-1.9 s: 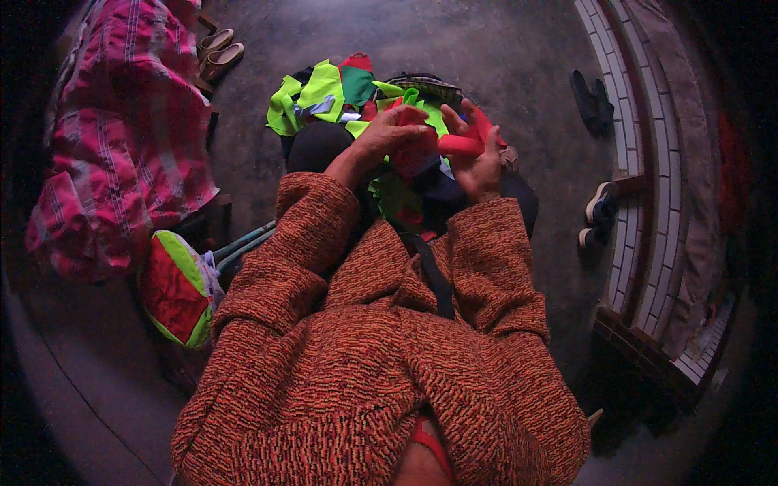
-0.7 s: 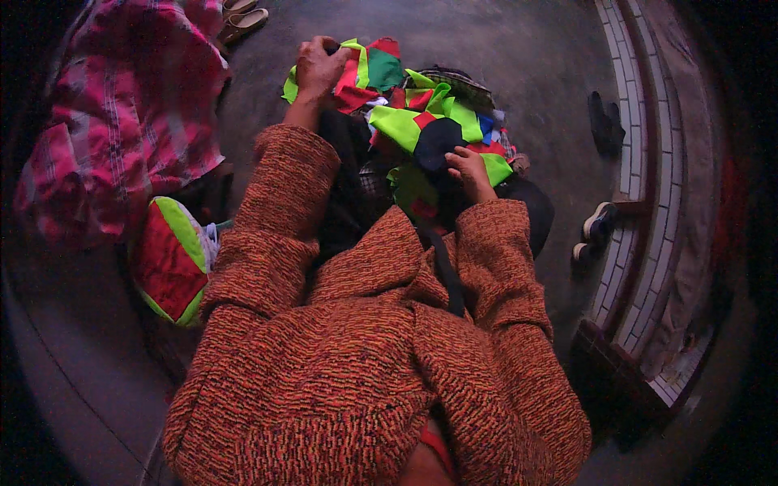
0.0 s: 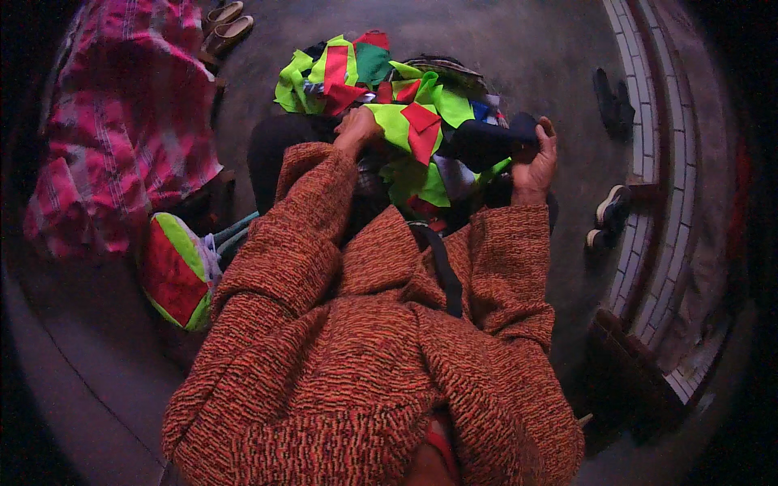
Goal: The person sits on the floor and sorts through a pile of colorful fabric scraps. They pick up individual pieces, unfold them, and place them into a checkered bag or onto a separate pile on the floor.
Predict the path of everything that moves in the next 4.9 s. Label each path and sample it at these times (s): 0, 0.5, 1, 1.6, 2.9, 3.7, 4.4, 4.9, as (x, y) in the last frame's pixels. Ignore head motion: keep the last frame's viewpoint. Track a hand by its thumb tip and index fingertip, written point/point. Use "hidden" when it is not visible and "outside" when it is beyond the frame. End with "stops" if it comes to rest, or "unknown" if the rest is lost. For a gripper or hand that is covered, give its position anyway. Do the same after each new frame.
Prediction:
navy fabric scrap: (489, 140) (488, 122) (461, 105) (305, 30) (312, 75) stops
neon green fabric scrap: (391, 124) (430, 109) (424, 147) (326, 79) (298, 99) stops
long neon green fabric scrap: hidden hidden hidden (488, 159) (467, 146) (461, 137) (395, 88) (354, 64)
left hand: (379, 132)/(368, 119) (418, 110)/(416, 97) (424, 119)/(433, 101) (293, 31)/(281, 18) (374, 65)/(373, 60) (441, 120)/(449, 123) (365, 65)/(370, 58) (336, 57)/(342, 48)
right hand: (537, 128)/(543, 119) (527, 121)/(532, 114) (465, 140)/(463, 136) (517, 138)/(523, 129) (474, 150)/(483, 137) (494, 139)/(491, 114) (484, 128)/(485, 119) (446, 139)/(472, 122)

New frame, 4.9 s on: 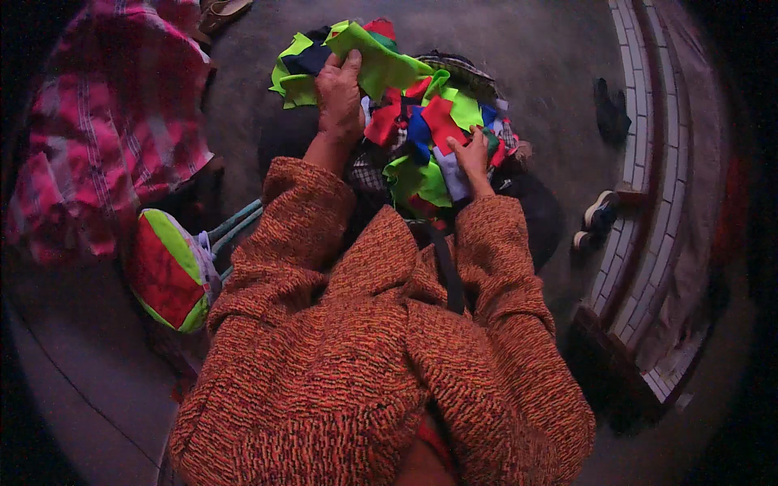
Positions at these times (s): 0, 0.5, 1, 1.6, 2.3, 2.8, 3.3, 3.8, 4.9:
long neon green fabric scrap: (379, 63) (369, 64) (391, 78) (444, 117) (432, 144) (437, 135) (448, 133) (434, 124) (339, 64)
bunch of red and neon green scraps: (446, 119) (442, 117) (483, 129) (513, 143) (481, 138) (479, 119) (477, 120) (446, 115) (352, 58)
left hand: (356, 50)/(361, 40) (346, 42)/(352, 37) (412, 64)/(403, 56) (444, 98)/(448, 92) (462, 126)/(466, 119) (452, 105)/(457, 100) (451, 126)/(459, 121) (459, 141)/(451, 116) (324, 35)/(310, 28)
right hand: (450, 139)/(477, 124) (449, 134)/(461, 127) (493, 142)/(492, 129) (471, 162)/(471, 135) (492, 139)/(475, 126) (509, 133)/(496, 111) (490, 134)/(492, 119) (454, 161)/(462, 125) (460, 142)/(481, 127)

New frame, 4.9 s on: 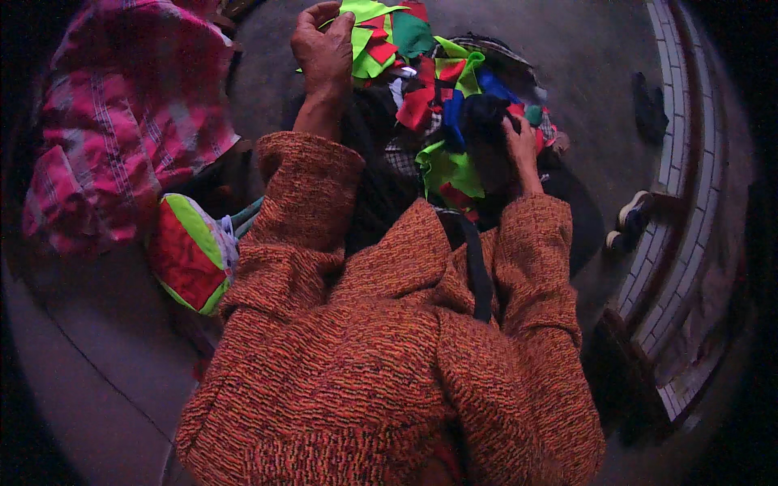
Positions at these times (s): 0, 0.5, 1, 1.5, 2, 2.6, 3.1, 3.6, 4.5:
long neon green fabric scrap: (362, 43) (380, 63) (380, 63) (380, 63) (380, 63) (380, 63) (380, 63) (380, 63) hidden
bunch of dark navy and red scraps: (484, 119) (467, 128) (538, 126) (513, 141) (476, 102) (492, 131) (501, 134) (480, 121) (371, 60)
gray fabric scrap: (509, 190) (509, 190) (509, 190) (509, 190) (509, 190) hidden hidden hidden (453, 155)
left hand: (344, 14)/(330, 7) (362, 8)/(354, 2) (452, 68)/(448, 52) (482, 125)/(488, 103) (415, 45)/(414, 32) (492, 103)/(502, 100) (487, 97)/(503, 107) (487, 115)/(490, 94) (364, 16)/(348, 1)
right hand: (495, 129)/(517, 115) (507, 145)/(500, 126) (548, 139)/(554, 116) (546, 152)/(531, 122) (536, 135)/(532, 126) (578, 147)/(568, 124) (544, 136)/(554, 107) (529, 135)/(526, 102) (468, 168)/(475, 128)

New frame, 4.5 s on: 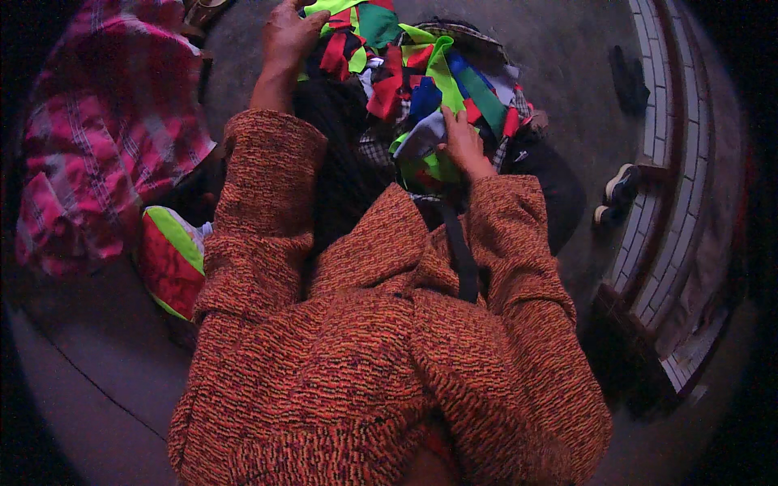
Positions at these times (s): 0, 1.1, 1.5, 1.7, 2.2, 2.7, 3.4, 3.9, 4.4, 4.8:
neon green fabric scrap: (435, 158) (465, 113) (464, 124) (462, 117) (425, 98) (443, 96) (427, 69) (441, 60) (459, 70) (495, 69)
rounded neon green fabric scrap: hidden hidden hidden hidden hidden (456, 80) (526, 78) (444, 95) (425, 102) (425, 81)
gray fabric scrap: (422, 136) (500, 79) (487, 75) (481, 67) (448, 75) (419, 84) stops
left hand: (318, 12)/(303, 0) (378, 55)/(380, 45) (450, 121)/(456, 83) (445, 108)/(446, 88) (440, 86)/(443, 79) (444, 104)/(449, 91) (417, 62)/(431, 59) (420, 61)/(441, 51) (427, 78)/(434, 44) (425, 71)/(429, 38)
right hand: (439, 147)/(442, 107) (513, 108)/(501, 86) (521, 104)/(500, 85) (507, 94)/(490, 83) (438, 115)/(475, 64) (470, 91)/(459, 73) (526, 87)/(517, 74) (438, 106)/(440, 77) (487, 82)/(459, 67) (534, 83)/(506, 61)

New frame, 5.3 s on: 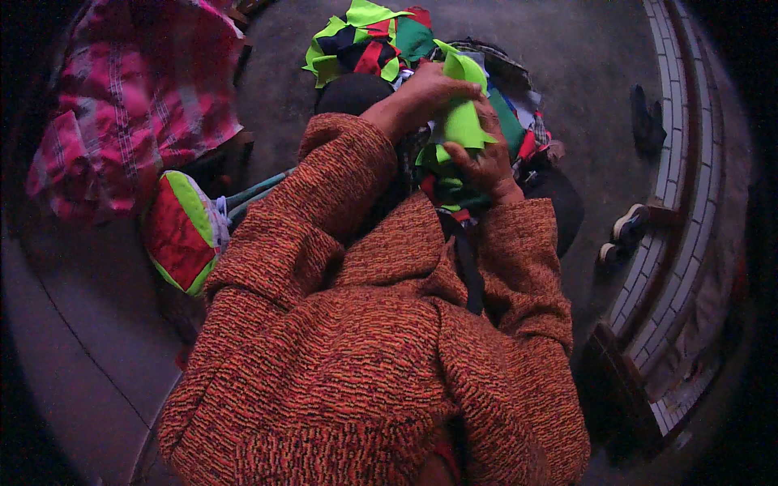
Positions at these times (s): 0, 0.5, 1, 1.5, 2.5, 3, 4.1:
neon green fabric scrap: (463, 107) (414, 52) (375, 40) (364, 43) stops
rounded neon green fabric scrap: (462, 124) (410, 65) (374, 48) hidden hidden hidden hidden
gray fabric scrap: (456, 102) (456, 102) (456, 102) (479, 105) (530, 115) (512, 107) (468, 63)
light gray fabric scrap: hidden (475, 65) (475, 65) hidden hidden hidden (537, 100)
left hand: (477, 91)/(479, 85) (400, 34)/(399, 21) (348, 6)/outside (473, 115)/(472, 96) (454, 84)/(452, 63) (499, 85)/(497, 80) (474, 45)/(467, 52)
right hand: (447, 140)/(457, 109) (562, 116)/(540, 105) (481, 105)/(502, 92) (460, 123)/(467, 101) (545, 116)/(536, 115) (533, 106)/(520, 100) (549, 102)/(537, 99)

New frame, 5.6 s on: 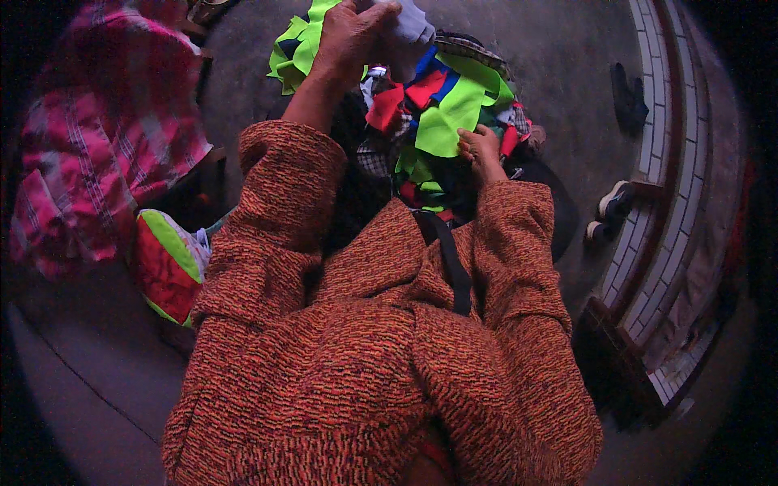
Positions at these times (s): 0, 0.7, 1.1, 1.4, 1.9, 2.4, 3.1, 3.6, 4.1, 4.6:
gray fabric scrap: (405, 30) (423, 73) (403, 76) outside (298, 24) (299, 53) stops
light gray fabric scrap: (412, 23) (430, 73) (402, 79) hidden hidden hidden hidden hidden hidden hidden
wide neon green fabric scrap: (452, 115) (475, 110) (432, 133) (371, 28) (357, 28) (346, 31) (346, 31) hidden hidden hidden
checkered bag: (472, 50) (472, 50) (472, 50) (472, 50) (472, 50) (472, 50) (471, 55) (449, 60) (462, 42) (459, 39)
crumpled neon green fabric: hidden hidden hidden hidden hidden (426, 52) (466, 102) (493, 83) (457, 78) (457, 78)
small red fabric scrap: (385, 107) (385, 107) (385, 107) (385, 107) (385, 107) (385, 107) (385, 107) (385, 107) (389, 105) (430, 120)
left hand: outside/(399, 6) (425, 60)/(425, 58) (418, 103)/(415, 86) (334, 4)/outside (320, 0)/outside (454, 138)/(455, 125) (443, 78)/(444, 60) (415, 6)/(408, 1) outside outside
right hand: (458, 129)/(462, 124) (490, 127)/(494, 111) (418, 184)/(427, 171) (537, 162)/(531, 158) (500, 141)/(502, 137) (440, 94)/(467, 68) (483, 121)/(475, 102) (515, 117)/(510, 99) (424, 124)/(418, 92) (454, 142)/(455, 134)

